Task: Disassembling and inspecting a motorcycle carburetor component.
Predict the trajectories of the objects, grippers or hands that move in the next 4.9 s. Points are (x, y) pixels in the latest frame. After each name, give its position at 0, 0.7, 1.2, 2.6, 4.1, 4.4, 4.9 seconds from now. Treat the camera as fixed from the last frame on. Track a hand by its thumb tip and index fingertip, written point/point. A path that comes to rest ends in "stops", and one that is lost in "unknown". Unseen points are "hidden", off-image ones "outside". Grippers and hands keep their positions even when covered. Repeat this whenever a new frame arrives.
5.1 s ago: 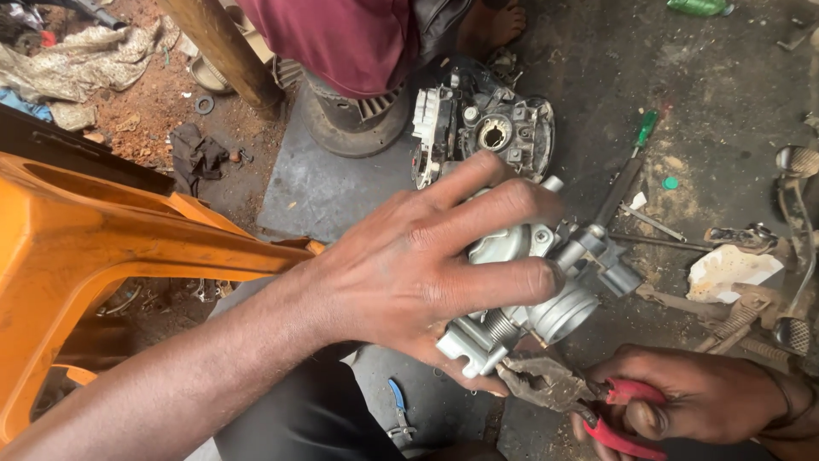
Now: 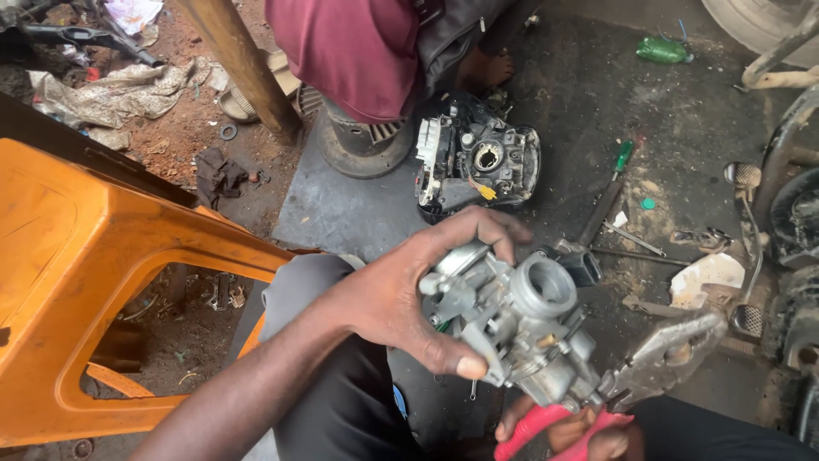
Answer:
silver motorcycle carburetor: (514, 318) (487, 313) (461, 249) (458, 254) (487, 253) stops
red-handled pliers: (621, 384) (612, 378) (666, 361) (598, 335) (638, 356) (625, 352) (641, 359)
left hand: (473, 379)/(501, 269) (451, 392)/(507, 274) (460, 315)/(474, 212) (466, 291)/(481, 229) (509, 308)/(503, 220) (519, 338)/(504, 217) (512, 342)/(497, 218)
right hand: (591, 458)/(520, 435) (604, 423)/(562, 373) (617, 436)/(626, 355) (647, 326)/(620, 258) (666, 367)/(636, 289) (633, 345)/(630, 291) (685, 362)/(662, 295)

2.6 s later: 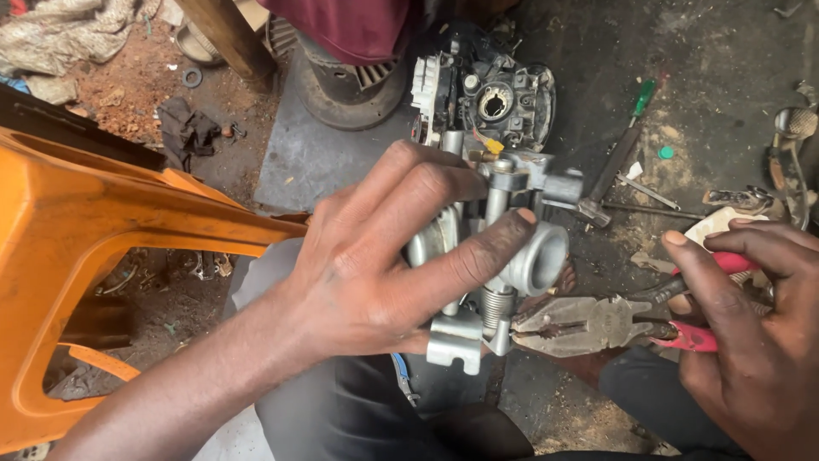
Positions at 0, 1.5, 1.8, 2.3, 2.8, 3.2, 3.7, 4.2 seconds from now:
silver motorcycle carburetor: (493, 250) (534, 253) (540, 245) (529, 245) (528, 228) (538, 225) (515, 239) (528, 248)
red-handled pliers: (633, 320) (666, 334) (654, 331) (667, 335) (664, 329) (662, 326) (654, 336) (659, 345)
left hand: (501, 296)/(525, 219) (562, 323)/(562, 212) (572, 357)/(560, 206) (557, 356)/(547, 205) (576, 371)/(511, 172) (563, 343)/(484, 169) (543, 362)/(488, 232) (551, 373)/(492, 247)
right hand: (688, 309)/(672, 237) (692, 343)/(673, 264) (662, 323)/(665, 265) (714, 337)/(700, 269) (714, 333)/(706, 261) (690, 329)/(693, 264) (693, 331)/(688, 273) (689, 346)/(677, 290)

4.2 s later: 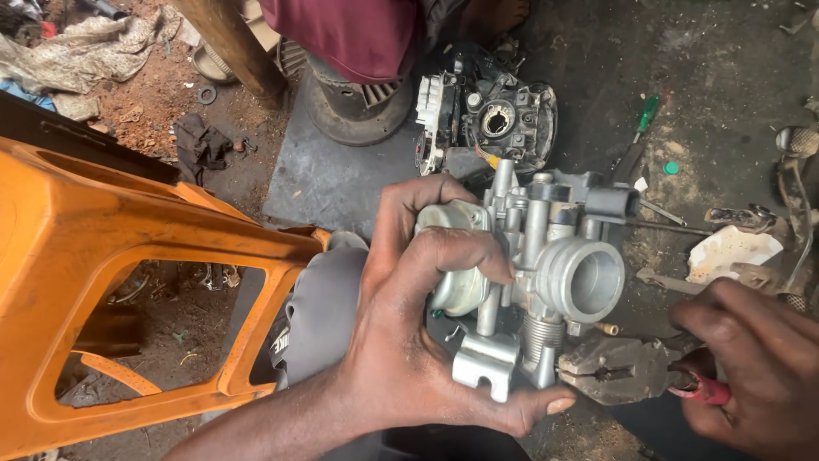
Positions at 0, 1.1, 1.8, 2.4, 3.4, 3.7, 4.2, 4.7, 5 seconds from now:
silver motorcycle carburetor: (527, 271) (556, 267) (565, 222) (562, 251) (522, 266) (531, 264) (540, 253) (544, 251) (550, 250)
red-handled pliers: (663, 368) (652, 361) (615, 347) (560, 352) (600, 393) (606, 386) (610, 381) (594, 376) (594, 374)
left hand: (550, 398)/(492, 271) (579, 401)/(510, 266) (595, 333)/(474, 148) (522, 294)/(489, 169) (507, 362)/(481, 222) (529, 341)/(490, 220) (573, 339)/(497, 208) (571, 318)/(493, 190) (579, 324)/(503, 188)
right hand: (694, 369)/(680, 312) (662, 361)/(630, 302) (607, 356)/(619, 314) (548, 363)/(566, 337) (594, 406)/(607, 337) (596, 397)/(609, 353) (596, 393)/(616, 350) (587, 392)/(601, 364) (589, 396)/(596, 358)

